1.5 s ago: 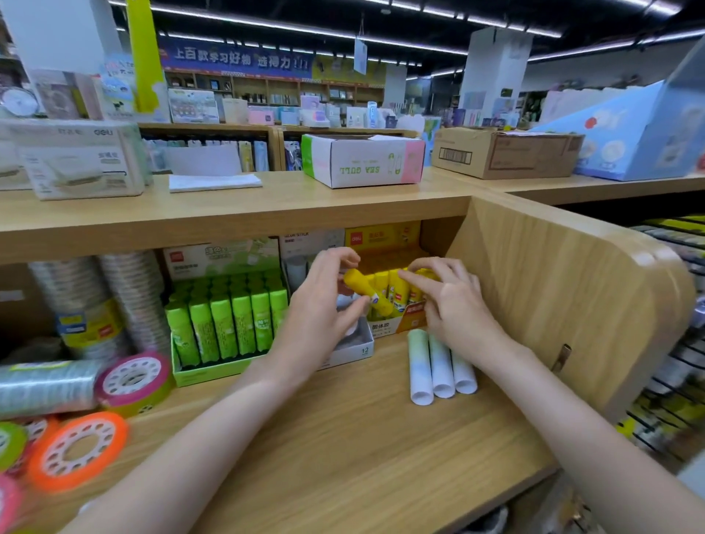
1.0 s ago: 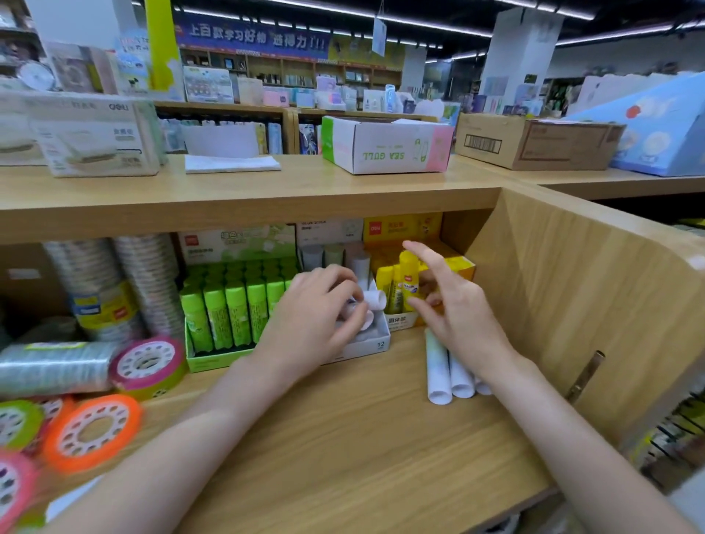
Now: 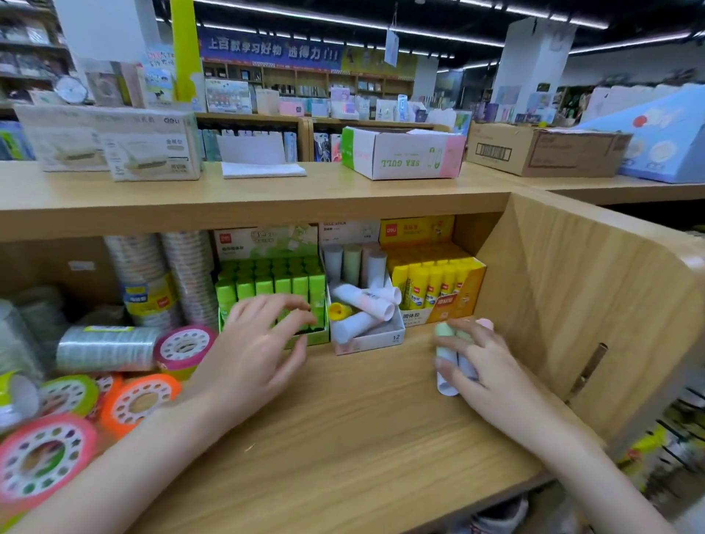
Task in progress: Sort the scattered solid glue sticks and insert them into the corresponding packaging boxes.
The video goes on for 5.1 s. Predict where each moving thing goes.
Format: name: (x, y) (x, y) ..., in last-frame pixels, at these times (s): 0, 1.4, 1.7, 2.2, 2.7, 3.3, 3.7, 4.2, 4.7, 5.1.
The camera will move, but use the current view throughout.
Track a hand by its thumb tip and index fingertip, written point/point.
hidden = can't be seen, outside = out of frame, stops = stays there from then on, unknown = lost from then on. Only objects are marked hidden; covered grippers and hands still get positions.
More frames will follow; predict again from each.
yellow glue stick: (339, 312) (336, 314) (353, 284) (427, 296) (418, 287) hidden hidden hidden hidden hidden
green and blue pastel glue stick: (445, 359) (328, 386) stops
green and blue pastel glue stick: (466, 358) (361, 384) stops
pink and green pastel glue stick: (484, 336) (401, 375) stops
blue and pink pastel glue stick: (362, 301) (362, 301) (362, 301) (362, 301) (362, 301) (362, 301) (362, 272) (392, 250) (386, 298) (426, 265)
left hand: (306, 333)/(311, 323) (293, 314)/(305, 303) (291, 314)/(302, 303) (361, 338)/(363, 301) (359, 341)/(360, 302) (352, 339)/(330, 322) (344, 333)/(316, 304) (341, 330)/(321, 303) (334, 318)/(317, 302) (333, 318)/(316, 303)
right hand: (432, 359)/(423, 342) (350, 318)/(333, 298) (356, 279)/(348, 273) (434, 281)/(417, 262) (417, 281)/(406, 269) (382, 326)/(384, 298) (382, 243)/(378, 238) (423, 224)/(430, 222) (380, 293)/(384, 268) (421, 262)/(450, 217)

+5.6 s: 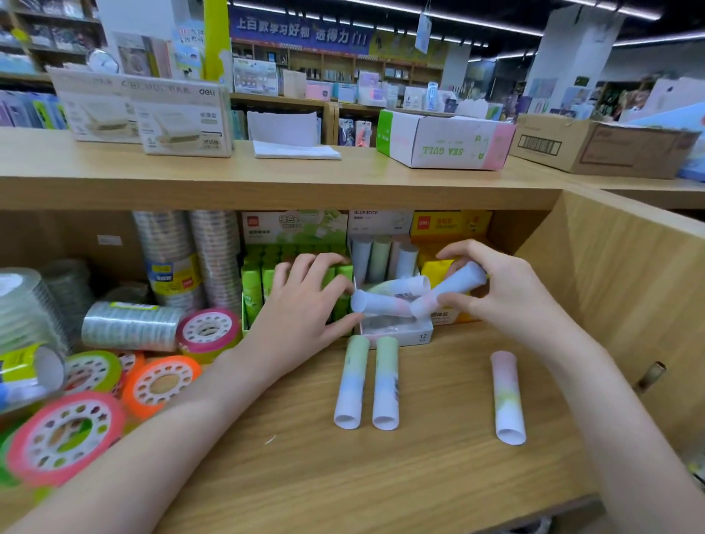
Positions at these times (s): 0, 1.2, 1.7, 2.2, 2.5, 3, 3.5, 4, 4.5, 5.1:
pink and green pastel glue stick: (507, 397) (507, 397) (534, 427) (468, 365) (430, 328) (401, 299) (401, 292) (389, 280) (373, 301) (370, 300)
blue and pink pastel glue stick: (449, 290) (421, 297) stops
blue and pink pastel glue stick: (381, 305) (381, 305) (381, 305) (381, 305) (381, 305) (369, 292) (351, 266) (341, 254) (335, 308) (336, 315)
left hand: (360, 311)/(343, 294) (358, 311)/(343, 287) (360, 312)/(343, 288) (358, 311)/(342, 290) (358, 310)/(342, 291) (353, 298)/(348, 275) (342, 269)/(345, 242) (337, 261)/(336, 244) (345, 282)/(339, 272) (344, 288)/(361, 269)
right hand: (435, 297)/(434, 260) (427, 289)/(415, 257) (506, 361)/(526, 394) (441, 342)/(444, 312) (431, 299)/(439, 290) (403, 283)/(408, 276) (408, 275)/(412, 267) (396, 263)/(407, 259) (368, 286)/(375, 280) (398, 247)/(408, 250)

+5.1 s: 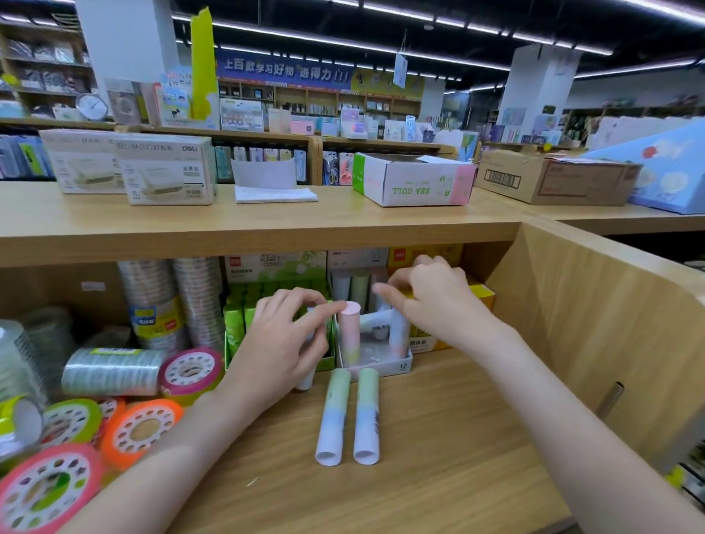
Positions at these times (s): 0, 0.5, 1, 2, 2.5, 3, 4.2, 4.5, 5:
blue and pink pastel glue stick: (307, 358) (306, 356) (305, 356) (306, 357) (304, 356) (303, 355) (309, 346) (311, 339) (311, 339)
green and blue pastel glue stick: (377, 320) (373, 320) (388, 293) (436, 395) (408, 293) (380, 317) (382, 319) (372, 301) (366, 308)
right hand: (374, 282)/(385, 283) (388, 312)/(379, 286) (395, 288)/(397, 260) (431, 412)/(448, 397) (410, 291)/(428, 249) (391, 300)/(394, 295) (386, 292)/(390, 286) (379, 287)/(383, 284) (378, 293)/(365, 269)

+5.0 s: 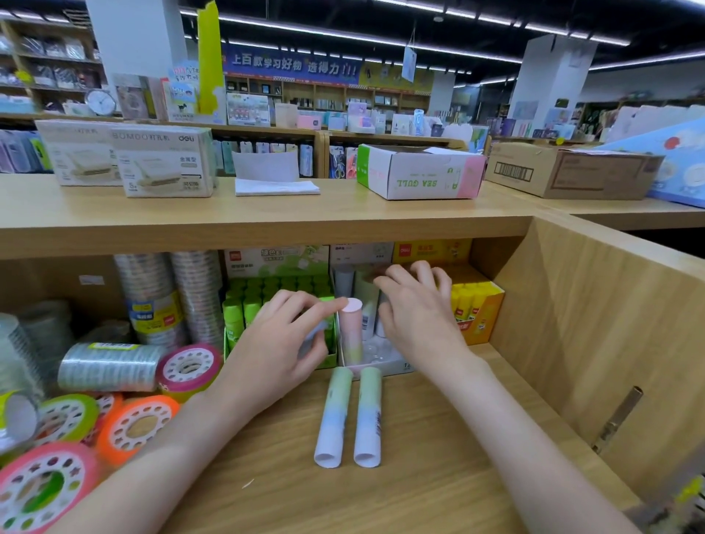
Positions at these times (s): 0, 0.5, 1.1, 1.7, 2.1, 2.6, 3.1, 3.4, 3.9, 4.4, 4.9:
pink and green pastel glue stick: (351, 330) (351, 330) (351, 330) (351, 330) (351, 330) (351, 330) (351, 330) (351, 330) (351, 330) (368, 336) (392, 305)
blue and pink pastel glue stick: (404, 330) (404, 330) (399, 323) (393, 313) (390, 313) (389, 313) (383, 318) (384, 321) (383, 323) (374, 321) (374, 321)
left hand: (321, 330)/(342, 298) (321, 331)/(342, 299) (321, 331)/(342, 299) (320, 330)/(341, 298) (320, 329)/(340, 297) (318, 328)/(340, 296) (320, 328)/(340, 296) (318, 328)/(340, 295) (321, 327)/(341, 293) (320, 341)/(337, 325) (321, 335)/(338, 311)
right hand: (382, 289)/(368, 265) (403, 290)/(395, 258) (393, 316)/(391, 297) (399, 296)/(397, 286) (395, 279)/(395, 275) (400, 279)/(399, 274) (382, 289)/(386, 284) (387, 290)/(395, 290) (387, 303)/(382, 273) (359, 339)/(378, 317) (388, 307)/(407, 289)

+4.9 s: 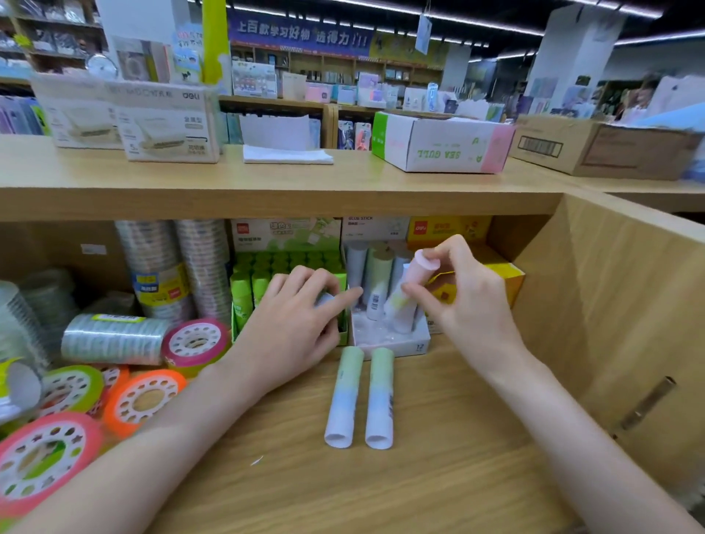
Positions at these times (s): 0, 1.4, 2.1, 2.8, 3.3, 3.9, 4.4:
green and blue pastel glue stick: (380, 397) (380, 397) (380, 397) (380, 398) (423, 343) (363, 297) (363, 299)
pink and green pastel glue stick: (409, 284) (367, 292) (359, 284) (353, 280) stops
blue and pink pastel glue stick: (325, 303) (325, 319) stops
left hand: (332, 314)/(349, 289) (330, 315)/(334, 302) (330, 315)/(332, 304) (333, 314)/(337, 283) (333, 315)/(336, 290) (333, 316)/(333, 303) (333, 315)/(338, 286)
right hand: (403, 286)/(426, 268) (378, 255)/(379, 260) (382, 270)/(375, 263) (368, 357)/(392, 339) (415, 324)/(424, 295) (358, 292)/(368, 274) (411, 302)/(386, 262)

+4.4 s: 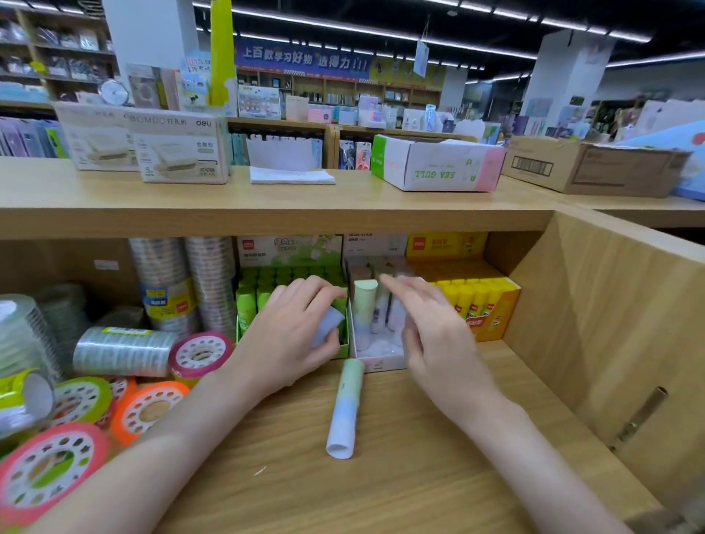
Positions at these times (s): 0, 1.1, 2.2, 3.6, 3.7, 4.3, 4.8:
green and blue pastel glue stick: (346, 408) (385, 315) stops
blue and pink pastel glue stick: (326, 326) (325, 331) (328, 334) (419, 320) (419, 321) (413, 325) (413, 325)
pink and green pastel glue stick: hidden hidden hidden (238, 407) (238, 407) (299, 370) (439, 304)
left hand: (334, 328)/(340, 299) (337, 329)/(340, 313) (339, 314)/(337, 284) (315, 279)/(332, 264) (298, 257)/(310, 246) (222, 330)/(241, 319) (336, 326)/(355, 286)
right hand: (409, 315)/(385, 276) (382, 307)/(391, 286) (355, 333)/(365, 278) (443, 308)/(422, 281) (416, 312)/(394, 295) (332, 357)/(330, 338) (452, 292)/(465, 262)

